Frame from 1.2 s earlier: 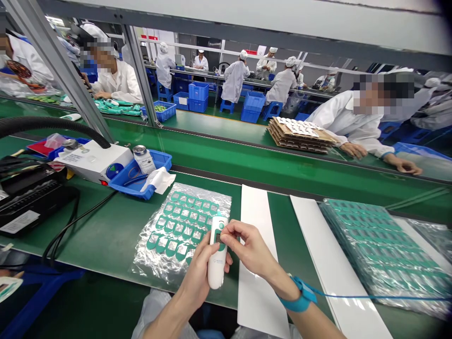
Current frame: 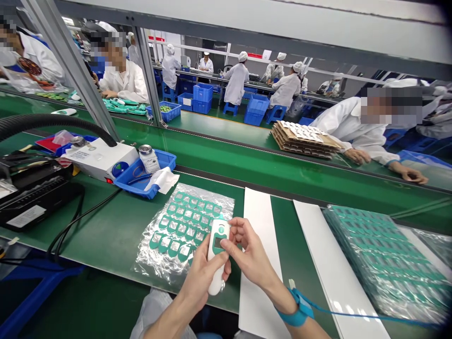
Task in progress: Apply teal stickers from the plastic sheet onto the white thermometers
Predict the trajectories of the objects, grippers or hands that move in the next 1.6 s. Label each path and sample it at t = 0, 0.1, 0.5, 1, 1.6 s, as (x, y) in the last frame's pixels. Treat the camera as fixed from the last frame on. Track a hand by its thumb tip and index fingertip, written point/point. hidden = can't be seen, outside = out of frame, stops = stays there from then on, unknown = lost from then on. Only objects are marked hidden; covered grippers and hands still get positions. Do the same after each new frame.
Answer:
white thermometer with teal face: (218, 255) (218, 255) (217, 254) (220, 250) (215, 245)
left hand: (230, 247)/(227, 239) (226, 242)/(226, 242) (216, 235)/(224, 246) (222, 243)/(221, 229) unknown
right hand: (225, 237)/(228, 226) (228, 236)/(228, 226) (227, 236)/(228, 224) (228, 237)/(228, 220) (224, 241)/(221, 232)

